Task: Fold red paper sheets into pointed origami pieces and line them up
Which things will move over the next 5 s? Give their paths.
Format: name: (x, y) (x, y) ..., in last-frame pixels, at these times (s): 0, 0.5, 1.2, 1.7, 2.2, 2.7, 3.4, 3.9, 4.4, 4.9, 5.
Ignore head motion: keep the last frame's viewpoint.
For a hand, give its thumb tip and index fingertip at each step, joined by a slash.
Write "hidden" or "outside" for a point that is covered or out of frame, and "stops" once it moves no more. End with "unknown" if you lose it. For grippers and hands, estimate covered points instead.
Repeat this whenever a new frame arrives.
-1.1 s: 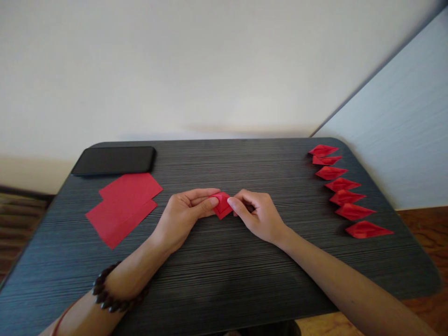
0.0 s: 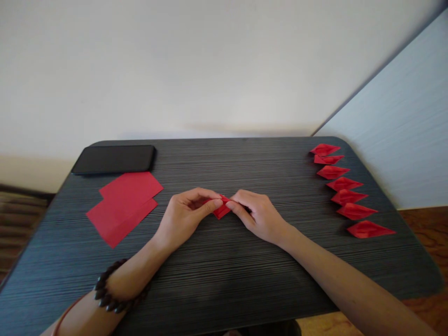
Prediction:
left hand: (222, 202)/(221, 200) (220, 201)/(220, 190) (224, 202)/(226, 197) (225, 203)/(227, 196) (229, 214)/(228, 210) (229, 218)/(230, 215) (213, 206)/(214, 200) (214, 207)/(220, 201) (215, 213)/(226, 209) (216, 209)/(224, 203) (216, 209)/(225, 201)
right hand: (229, 205)/(232, 215) (231, 204)/(237, 217) (230, 207)/(230, 211) (232, 203)/(230, 208) (232, 201)/(232, 208) (234, 197)/(234, 205) (233, 217)/(226, 201) (233, 212)/(226, 200) (233, 213)/(226, 205) (232, 206)/(228, 204) (233, 205)/(227, 204)

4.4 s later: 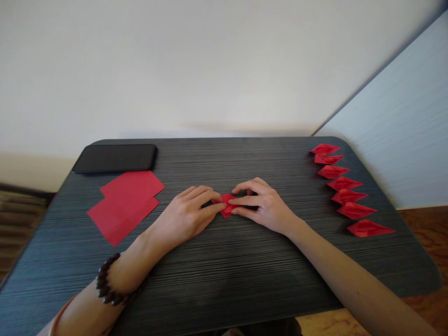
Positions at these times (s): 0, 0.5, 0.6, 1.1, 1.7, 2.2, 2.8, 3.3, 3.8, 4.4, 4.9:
left hand: (216, 212)/(227, 208) (217, 208)/(225, 202) (217, 208)/(226, 200) (221, 208)/(230, 199) (220, 200)/(215, 203) (220, 200)/(215, 202) (219, 198)/(214, 197) (219, 199)/(216, 196) (219, 199)/(221, 194) (220, 202)/(222, 197) (221, 203)/(223, 196)
right hand: (234, 212)/(228, 204) (234, 205)/(229, 204) (234, 204)/(229, 203) (237, 202)/(229, 200) (235, 198)/(236, 201) (234, 197)/(237, 197) (235, 197)/(236, 193) (227, 200)/(233, 191) (239, 195)/(233, 188) (234, 195)/(233, 189) (230, 197)/(234, 187)

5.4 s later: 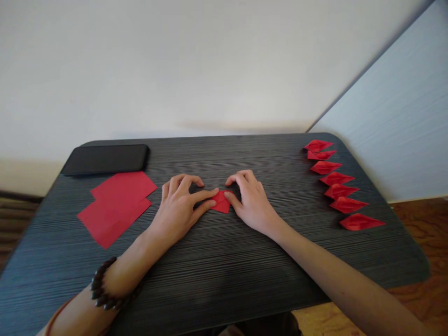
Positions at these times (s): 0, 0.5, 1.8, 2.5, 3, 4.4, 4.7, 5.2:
left hand: (213, 203)/(218, 192) (213, 212)/(219, 194) (214, 203)/(217, 194) (212, 199)/(215, 194) (215, 203)/(220, 199) (207, 212)/(214, 206) (201, 212)/(214, 207) (207, 225)/(223, 210)
right hand: (229, 193)/(227, 186) (229, 200)/(223, 194) (228, 196)/(226, 201) (225, 198)/(225, 196) (229, 204)/(222, 200) (233, 210)/(224, 206) (237, 208)/(229, 205) (238, 207)/(228, 203)

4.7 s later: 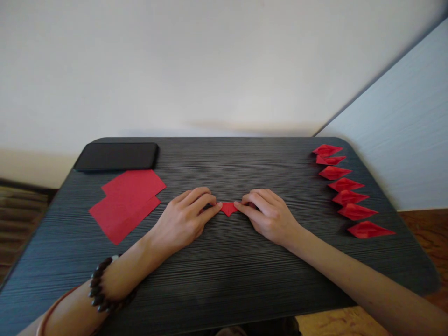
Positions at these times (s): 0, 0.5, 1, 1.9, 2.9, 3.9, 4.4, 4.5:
red folded origami paper: (228, 208) (228, 207) (225, 206) (228, 211) (229, 223) (229, 227) stops
left hand: (208, 212)/(221, 208) (214, 225)/(230, 211) (213, 228)/(229, 212) (214, 221)/(228, 212) (227, 218)/(228, 222) (228, 231)/(227, 238) (231, 229)/(227, 243) (232, 227)/(227, 244)
right hand: (244, 209)/(237, 206) (245, 208)/(235, 204) (241, 208)/(230, 204) (239, 213)/(230, 204) (237, 223)/(233, 229) (236, 225)/(236, 229) (236, 227)/(238, 239) (235, 225)/(240, 238)

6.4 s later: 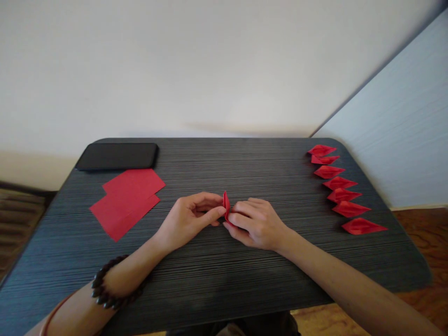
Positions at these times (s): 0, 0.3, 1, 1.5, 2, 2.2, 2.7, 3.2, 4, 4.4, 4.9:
red folded origami paper: (226, 206) (227, 209) (222, 212) (224, 218) (224, 217) (224, 217) (223, 219) (223, 216) (224, 213) (226, 208) (225, 206)
left hand: (227, 210)/(228, 203) (226, 211)/(229, 203) (217, 211)/(212, 220) (218, 215)/(210, 225) (220, 215)/(211, 221) (218, 213)/(210, 220) (220, 212)/(222, 208) (218, 209)/(222, 199) (220, 207)/(220, 205) (223, 208)/(224, 194) (223, 203)/(225, 191)
right hand: (228, 226)/(231, 225) (224, 228)/(234, 220) (230, 218)/(233, 223) (229, 214)/(238, 221) (230, 216)/(240, 225) (229, 216)/(238, 223) (229, 218)/(238, 226) (230, 216)/(238, 225) (232, 212)/(239, 223) (235, 208)/(242, 220) (235, 208)/(238, 213)

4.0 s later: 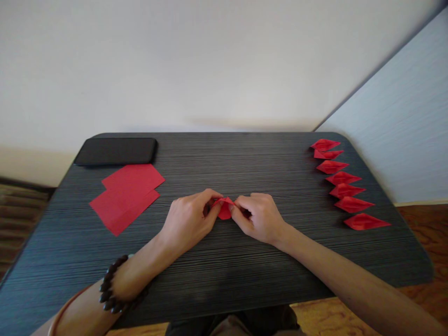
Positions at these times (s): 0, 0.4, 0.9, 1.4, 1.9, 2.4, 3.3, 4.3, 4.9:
left hand: (220, 202)/(220, 201) (223, 203)/(224, 190) (223, 198)/(225, 187) (227, 207)/(222, 188) (226, 205)/(225, 198) (221, 198)/(222, 199) (228, 210)/(227, 198) (230, 213)/(227, 208) (226, 206)/(229, 207)
right hand: (233, 208)/(239, 218) (236, 203)/(243, 216) (236, 204)/(238, 209) (235, 205)/(237, 208) (230, 209)/(232, 208) (233, 204)/(229, 207) (235, 201)/(235, 207) (230, 206)/(235, 213) (230, 210)/(229, 210)

